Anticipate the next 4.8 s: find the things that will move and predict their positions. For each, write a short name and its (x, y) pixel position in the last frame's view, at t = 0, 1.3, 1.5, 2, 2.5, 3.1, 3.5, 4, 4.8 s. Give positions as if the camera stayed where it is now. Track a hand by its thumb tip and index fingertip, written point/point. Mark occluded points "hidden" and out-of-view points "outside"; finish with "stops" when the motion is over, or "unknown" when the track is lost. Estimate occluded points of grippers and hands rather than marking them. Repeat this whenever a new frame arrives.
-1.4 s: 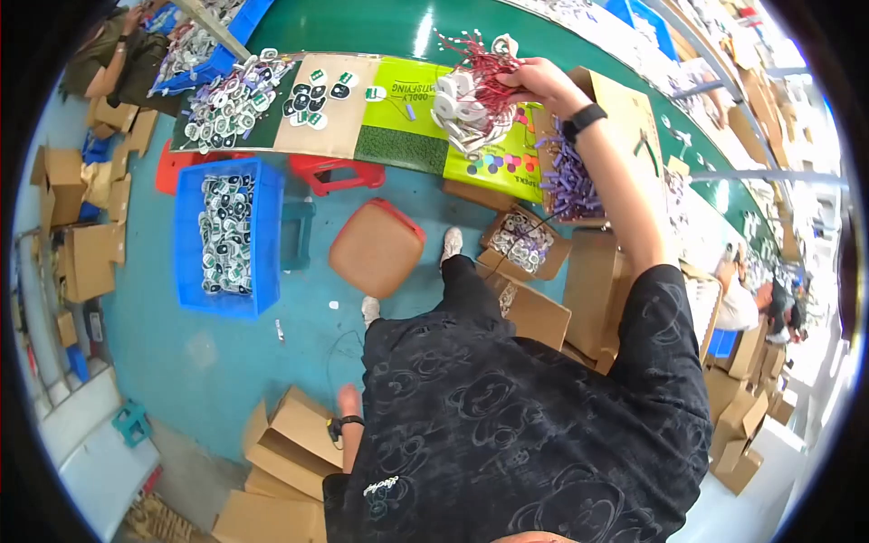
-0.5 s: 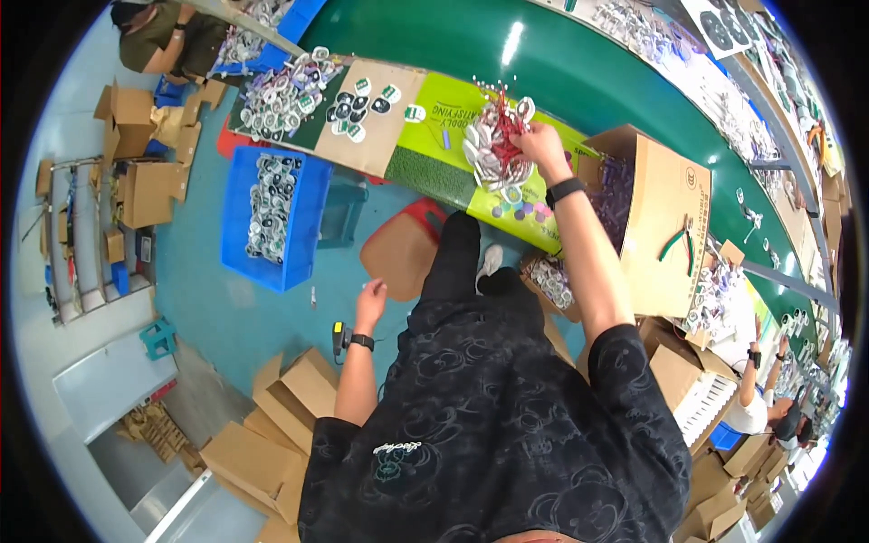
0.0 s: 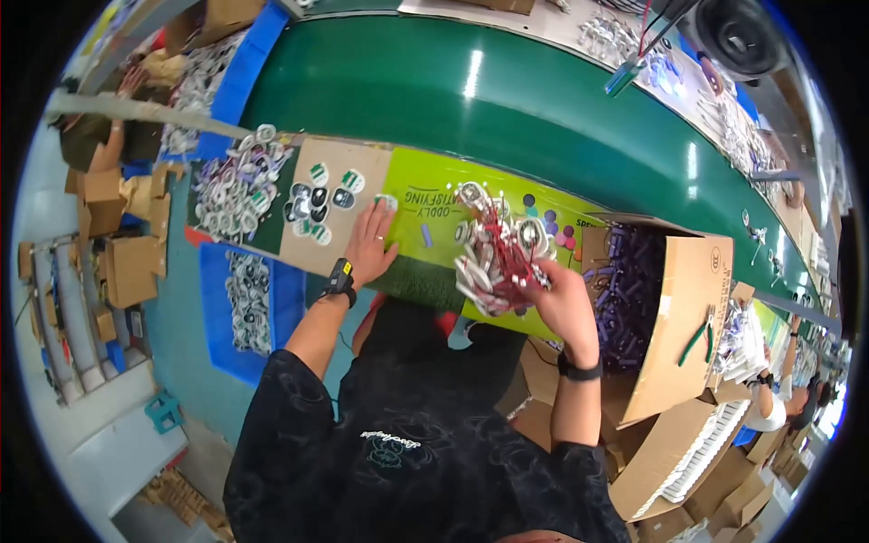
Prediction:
bundle of white LED modules with red wires: (501, 252) (541, 234) (519, 232) (515, 243) (511, 238) (453, 208) (458, 210) (439, 220) (450, 205)
white panel with green circuit board: (386, 204) (386, 204) (386, 204) (386, 204) (386, 204) (380, 222) (358, 232) (343, 239) (309, 270)
purple battery with wire lead: (426, 236) (426, 236) (426, 236) (426, 236) (426, 236) (409, 241) (397, 245) (383, 249) (335, 284)
left hand: (391, 245)/(389, 211) (395, 225)/(394, 210) (395, 222)/(393, 206) (392, 222)/(392, 205) (391, 219)/(388, 205) (385, 241)/(387, 233) (362, 247)/(364, 244) (343, 252)/(346, 232) (314, 280)/(320, 265)
right hand: (522, 286)/(524, 267) (568, 234)/(571, 225) (554, 228)/(556, 226) (550, 242)/(555, 239) (541, 235)/(542, 227) (448, 206)/(462, 200) (410, 202)/(415, 193) (443, 196)/(446, 178) (388, 196)/(393, 189)

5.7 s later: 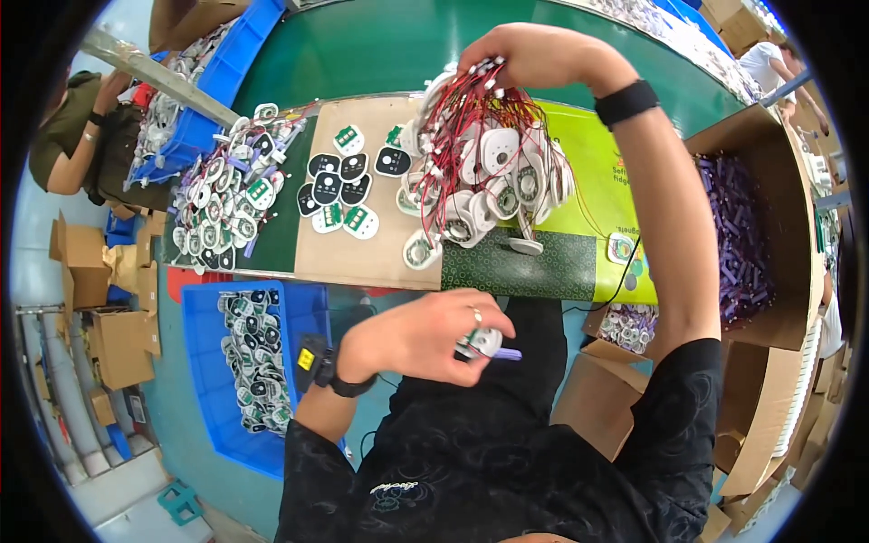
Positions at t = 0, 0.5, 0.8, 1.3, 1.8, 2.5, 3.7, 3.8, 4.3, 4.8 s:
bundle of white LED modules with red wires: (486, 166) (486, 169) (511, 162) (477, 182) stops
white panel with green circuit board: (482, 341) (494, 308) (461, 246) (504, 300) (518, 265) (634, 261) (601, 222) (602, 224) (605, 232) (603, 231)
purple battery with wire lead: (505, 354) (515, 328) (467, 307) (498, 306) (528, 305) hidden hidden hidden hidden hidden
white LED module with wire: (622, 247) (622, 247) (622, 247) (622, 247) (622, 247) (663, 237) (672, 270) stops
left hand: (475, 360)/(506, 334) (494, 324)/(512, 299) (464, 264)/(472, 236) (503, 316)/(532, 277) (524, 284)/(536, 234) (637, 283)/(640, 246) (606, 238)/(611, 228) (607, 239)/(612, 231) (600, 229)/(598, 210) (599, 230)/(600, 212)
right hand: (504, 83)/(463, 75) (519, 95)/(479, 94) (564, 103)/(530, 93) (497, 115)/(437, 109) (572, 163)/(582, 162) (710, 189)/(704, 177) (614, 244)/(615, 237) (615, 244)/(615, 239) (628, 242)/(631, 236) (617, 235)/(620, 227)

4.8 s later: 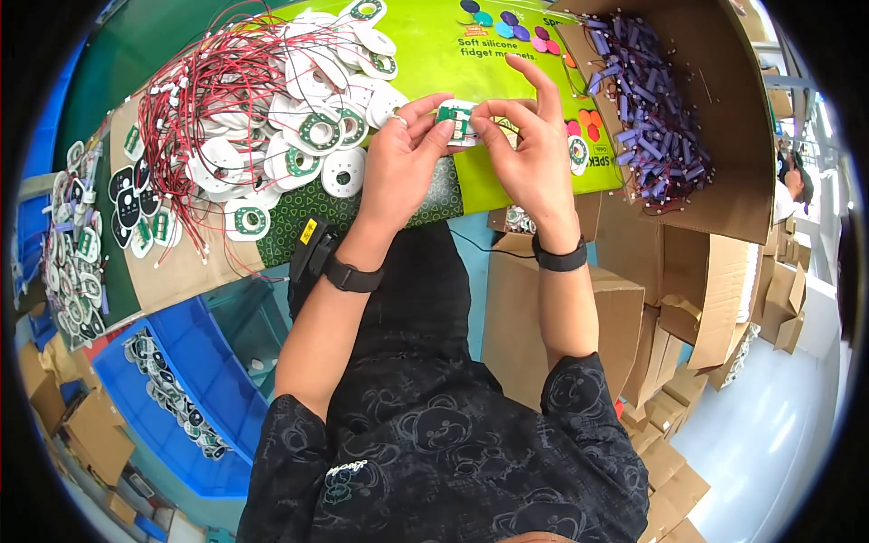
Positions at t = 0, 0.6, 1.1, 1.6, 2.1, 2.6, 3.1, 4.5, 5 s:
white panel with green circuit board: (458, 122) (454, 120) (464, 122) (460, 116) (559, 6) hidden hidden (644, 174) (678, 216)
purple battery with wire lead: hidden (500, 132) (531, 140) (503, 141) (521, 87) outside outside (437, 228) hidden
white LED module with wire: (577, 153) (571, 152) (575, 154) (578, 155) (592, 142) outside hidden (488, 258) (604, 217)
left hand: (452, 122)/(451, 99) (449, 121)/(449, 97) (455, 124)/(453, 99) (451, 119)/(442, 93) outside outside unknown
right hand: (481, 123)/(483, 112) (476, 122)/(479, 116) (503, 118)/(502, 105) (628, 144)/(605, 124) (622, 139)/(588, 120) (622, 146)/(589, 125) (488, 304)/(488, 302) (622, 191)/(608, 165) (683, 224)/(668, 229)

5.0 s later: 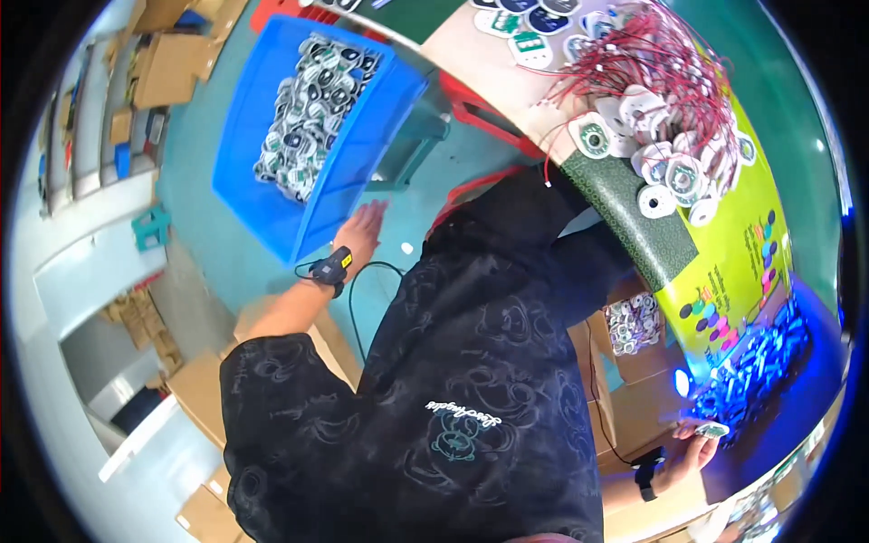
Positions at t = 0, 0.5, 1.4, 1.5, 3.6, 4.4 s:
white panel with green circuit board: (711, 429) (745, 369) (784, 474) (785, 467) (788, 114) (788, 114)
white LED module with wire: (682, 383) (661, 319) (694, 454) (695, 447) (807, 201) (807, 201)
left hand: (378, 246)/(386, 210) (339, 398)/(344, 402) (214, 249)/(213, 260) (205, 250)/(204, 261) (479, 53)/(473, 46) outside
right hand: (706, 436)/(696, 430) (742, 377)/(729, 375) (769, 485)/(768, 475) (770, 480)/(768, 471) (800, 142)/(811, 134) (709, 255)/(715, 247)

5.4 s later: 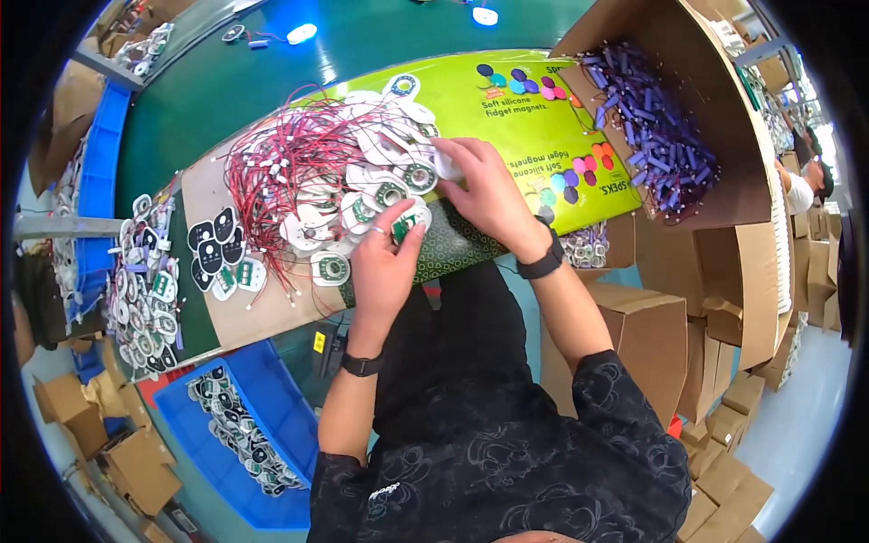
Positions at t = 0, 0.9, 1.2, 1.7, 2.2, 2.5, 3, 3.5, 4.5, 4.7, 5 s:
white panel with green circuit board: (410, 223) (436, 188) (438, 196) (455, 196) (470, 185) (471, 198) (472, 187) stops
white LED module with wire: (445, 163) (598, 159) (592, 169) (581, 189) stops
left hand: (417, 233)/(408, 207) (443, 192)/(425, 168) (445, 198)/(427, 174) (456, 203)/(446, 169) (477, 192)/(479, 183) (474, 190)/(475, 189) (472, 189)/(469, 167) stops
right hand: (441, 184)/(438, 140) (587, 173)/(597, 143) (541, 172)/(541, 139) (503, 168)/(505, 161) (498, 192)/(500, 185) (494, 196)/(494, 186) (499, 187)/(501, 179) (491, 185)/(493, 179) (512, 177)/(508, 166) (593, 146)/(585, 129) (591, 128)/(589, 119)

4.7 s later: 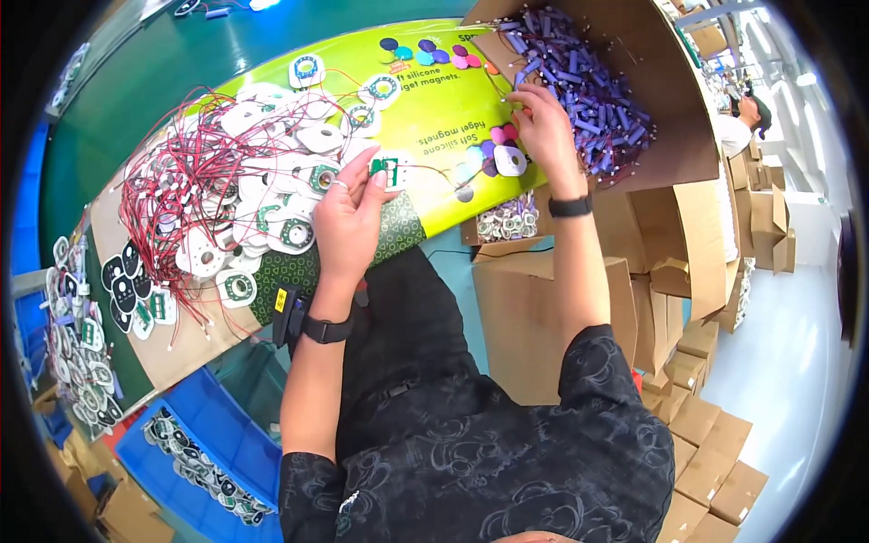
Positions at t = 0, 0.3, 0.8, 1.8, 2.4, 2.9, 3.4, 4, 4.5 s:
purple battery with wire lead: hidden hidden (505, 88) hidden hidden hidden hidden (446, 210) (447, 212)
left hand: (376, 176)/(372, 148) (379, 178)/(373, 150) (383, 178)/(376, 150) (387, 181)/(387, 173) (377, 172)/(377, 145) (375, 174)/(369, 145) (373, 174)/(366, 147) (379, 175)/(372, 146) (388, 187)/(379, 159)
right hand: (518, 113)/(508, 97) (515, 95)/(513, 86) (549, 56)/(546, 50) (407, 184)/(409, 173) (412, 174)/(414, 164) (403, 180)/(402, 170) (399, 179)/(398, 171) (484, 147)/(481, 133) (541, 109)/(513, 104)

